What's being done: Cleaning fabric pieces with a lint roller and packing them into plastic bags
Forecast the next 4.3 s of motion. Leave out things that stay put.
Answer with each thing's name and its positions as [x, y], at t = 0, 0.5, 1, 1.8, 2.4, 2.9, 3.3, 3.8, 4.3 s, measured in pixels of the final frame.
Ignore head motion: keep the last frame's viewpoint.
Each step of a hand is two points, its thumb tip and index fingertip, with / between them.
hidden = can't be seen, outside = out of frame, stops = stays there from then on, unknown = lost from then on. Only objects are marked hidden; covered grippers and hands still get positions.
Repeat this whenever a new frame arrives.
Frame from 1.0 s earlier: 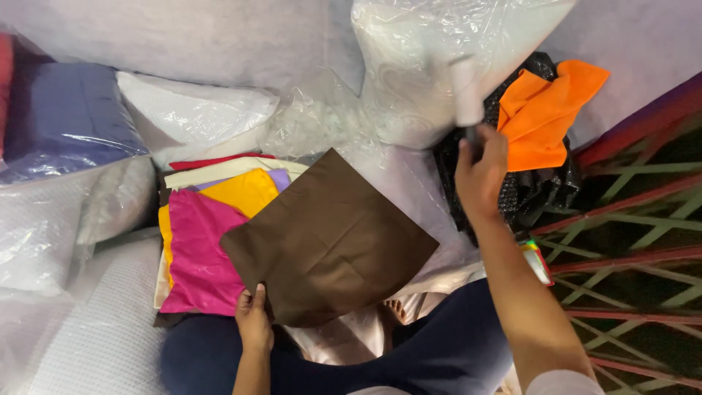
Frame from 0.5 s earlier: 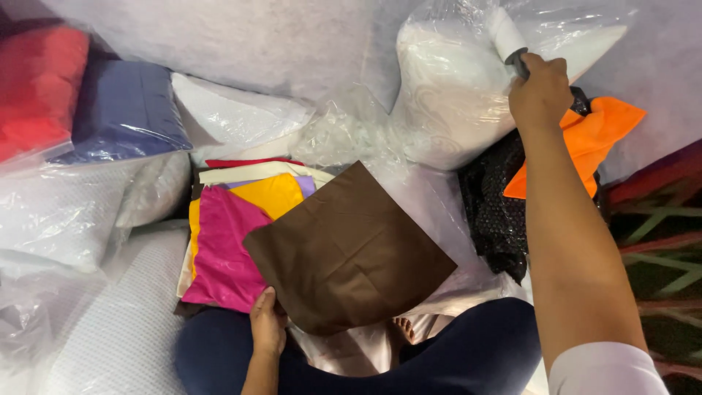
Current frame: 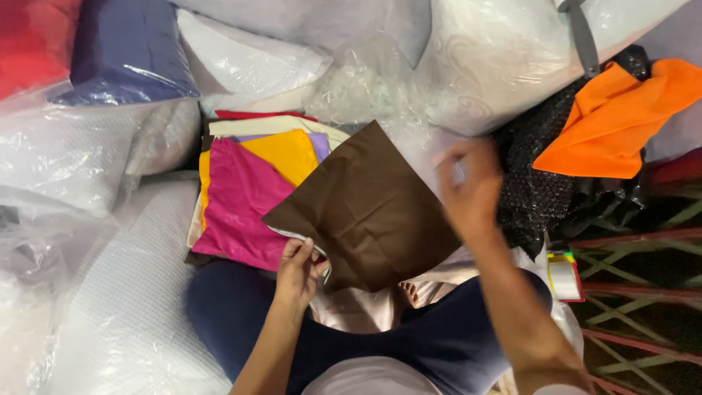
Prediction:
brown fabric cushion cover: [364, 214] [386, 208] [388, 231] [361, 229] [358, 236] [358, 196] [364, 198] [364, 194] [369, 201]
left hand: [310, 241]/[307, 245] [337, 251]/[326, 251] [326, 230]/[333, 221] [280, 235]/[288, 229] [264, 223]/[283, 230] [223, 164]/[249, 168] [274, 178]/[276, 181] [250, 166]/[264, 170] [282, 178]/[283, 180]
right hand: [448, 161]/[452, 153] [399, 233]/[395, 232] [378, 267]/[375, 251] [458, 227]/[459, 219] [445, 241]/[444, 238] [484, 164]/[458, 178] [464, 172]/[464, 179] [457, 172]/[467, 165] [465, 165]/[454, 177]

